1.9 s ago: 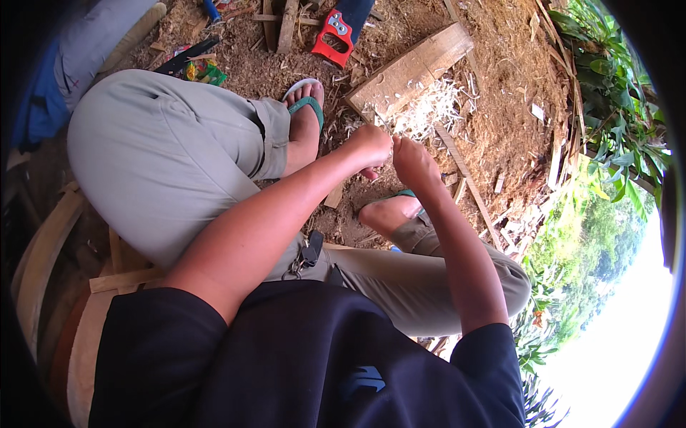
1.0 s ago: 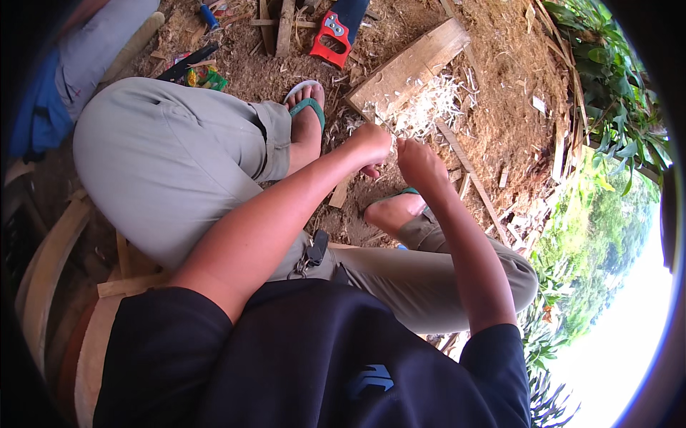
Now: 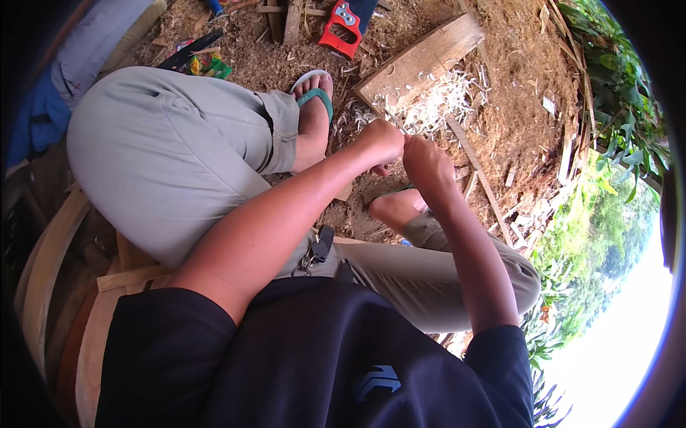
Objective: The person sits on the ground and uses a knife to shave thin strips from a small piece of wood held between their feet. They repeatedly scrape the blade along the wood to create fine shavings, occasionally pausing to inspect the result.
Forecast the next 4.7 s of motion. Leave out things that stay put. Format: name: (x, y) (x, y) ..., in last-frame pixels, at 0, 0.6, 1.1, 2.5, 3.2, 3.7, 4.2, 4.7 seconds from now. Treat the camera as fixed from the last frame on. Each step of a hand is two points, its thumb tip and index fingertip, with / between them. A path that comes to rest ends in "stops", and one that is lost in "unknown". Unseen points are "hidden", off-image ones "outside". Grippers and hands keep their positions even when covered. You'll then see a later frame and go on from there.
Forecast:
curved knife with wooden handle: (402, 134) (406, 138) (392, 110) (419, 114) (396, 130) (386, 127) (389, 120) (392, 115)
left hand: (391, 146)/(384, 154) (391, 148)/(387, 154) (395, 133)/(392, 149) (379, 122)/(376, 139) (370, 115)/(371, 123) (368, 116)/(369, 125) (371, 117)/(371, 122) (373, 118)/(374, 124)
right hand: (408, 137)/(415, 153) (412, 140)/(420, 156) (397, 122)/(403, 129) (428, 122)/(429, 138) (403, 138)/(404, 160) (389, 139)/(390, 154) (393, 130)/(397, 146) (390, 148)/(392, 141)

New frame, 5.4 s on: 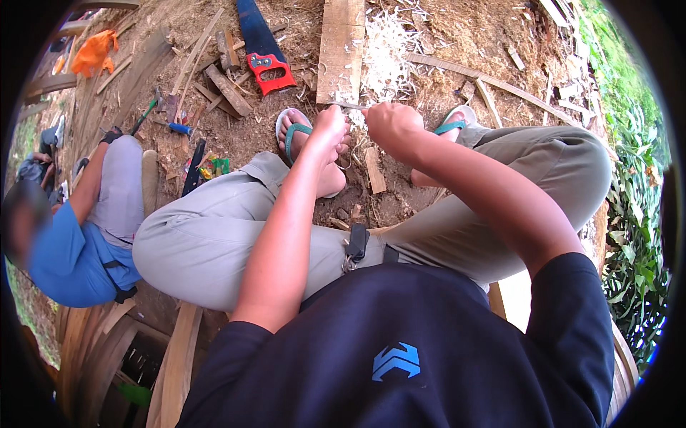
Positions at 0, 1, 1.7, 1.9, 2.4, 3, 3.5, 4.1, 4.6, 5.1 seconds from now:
curved knife with wooden handle: (357, 107) (353, 102) (354, 106) (349, 101) (355, 111) (352, 104) (354, 97) (355, 104) (361, 86) (353, 78)
thin pale wooden stick: (337, 105) (338, 106) (338, 106) (337, 107) (337, 104) (335, 108) (339, 106) (338, 109) (331, 109) (325, 120)
right hand: (375, 124)/(381, 124) (375, 124)/(377, 118) (376, 126)/(379, 121) (367, 119)/(369, 116) (374, 131)/(378, 126) (367, 112)/(376, 115) (377, 117)/(378, 108) (364, 112)/(376, 118) (365, 92)/(374, 103) (335, 99)/(341, 109)

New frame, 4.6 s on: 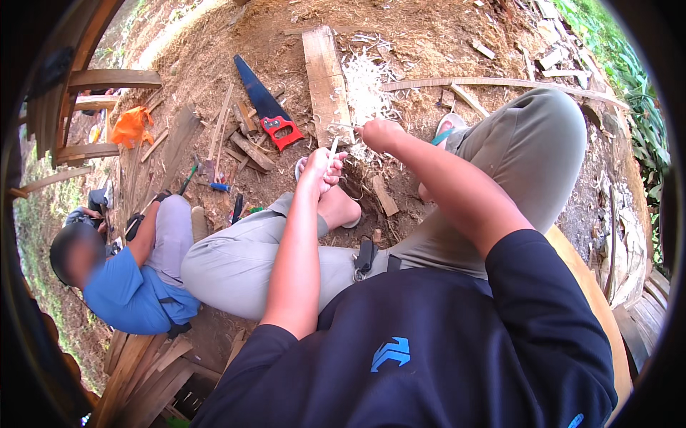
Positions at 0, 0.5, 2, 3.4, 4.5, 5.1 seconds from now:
curved knife with wooden handle: (354, 126) (346, 120) (345, 149) (351, 148) stops
left hand: (332, 153)/(345, 155) (332, 154)/(346, 158) (324, 158)/(325, 164) (337, 155)/(339, 160) stops
right hand: (357, 130)/(370, 137) (336, 142)/(344, 150) (354, 152)/(374, 158) (372, 164)/(375, 161) (361, 161)/(377, 162) (361, 161)/(382, 162)

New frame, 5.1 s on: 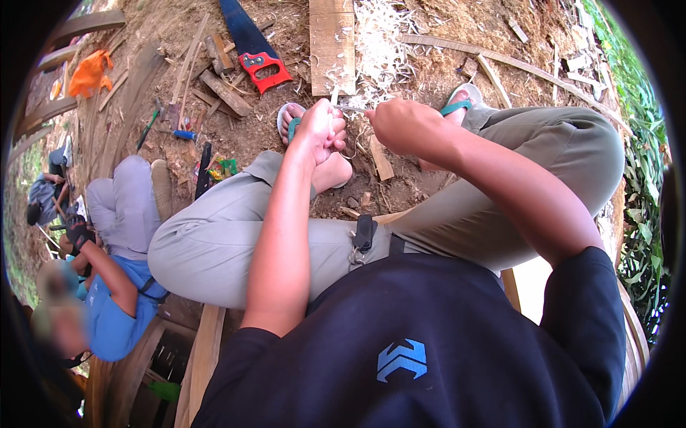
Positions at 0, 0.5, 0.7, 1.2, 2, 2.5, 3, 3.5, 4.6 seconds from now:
curved knife with wooden handle: (359, 110) (349, 107) (343, 99) (353, 109) (353, 108) (351, 93) (351, 98) (355, 105) (343, 97)
right hand: (368, 122)/(392, 126) (382, 137)/(377, 123) (367, 120)/(370, 115) (358, 117)/(378, 123) (359, 117)/(380, 123) (365, 105)/(374, 108) (372, 114)/(377, 111) (363, 112)/(381, 118) (365, 109)/(368, 105)

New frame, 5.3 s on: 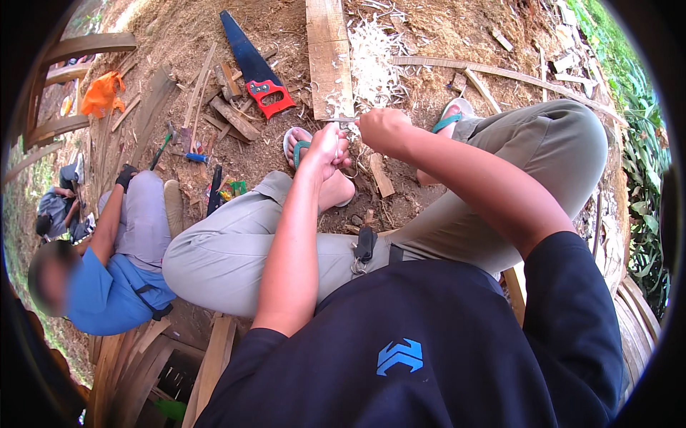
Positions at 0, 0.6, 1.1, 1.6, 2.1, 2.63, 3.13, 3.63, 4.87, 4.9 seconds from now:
curved knife with wooden handle: (349, 120) (374, 39) (384, 28) (380, 24) (385, 20) (385, 21) (366, 66) (346, 72) (329, 91) (329, 91)
thin pale wooden stick: (337, 125) (340, 114) (345, 119) (320, 108) (320, 77) (304, 68) (280, 103) (192, 83) (183, 77) (180, 77)
left hand: (337, 130)/(342, 137) (340, 101)/(345, 124) (336, 114)/(344, 136) (287, 94)/(313, 107) (279, 93)/(286, 91) (269, 82)/(274, 73) (244, 89)/(253, 82) (149, 66)/(164, 51) (141, 77)/(152, 58) (139, 79)/(150, 60)
right hand: (368, 133)/(372, 130) (355, 54)/(384, 70) (370, 58)/(398, 53) (371, 55)/(393, 47) (372, 45)/(388, 43) (372, 52)/(392, 46) (360, 83)/(382, 85) (366, 84)/(374, 71) outside outside

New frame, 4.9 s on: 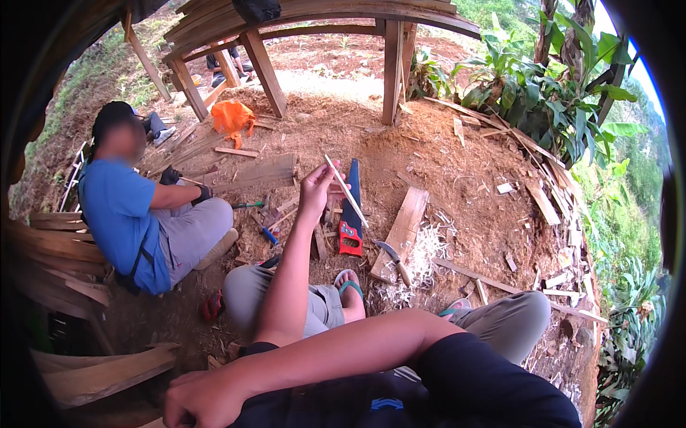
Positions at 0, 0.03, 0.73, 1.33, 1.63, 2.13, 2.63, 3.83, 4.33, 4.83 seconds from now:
thin pale wooden stick: (346, 190) (345, 189) (347, 188) (350, 192) (348, 192) (350, 194) (352, 198) (381, 256) (380, 268) (370, 261)
left hand: (331, 167)/(339, 163) (329, 167)/(337, 162) (332, 165)/(339, 161) (336, 167)/(343, 163) (335, 167)/(343, 163) (339, 169)/(345, 165) (340, 171)/(341, 173) (371, 251)/(370, 253) (372, 274)/(371, 281) (364, 269)/(364, 274)
right hand: outside outside outside outside/(212, 427) outside/(206, 427) outside/(205, 422) outside/(206, 420) (397, 259)/(394, 257) (408, 263)/(413, 254) (402, 266)/(409, 263)

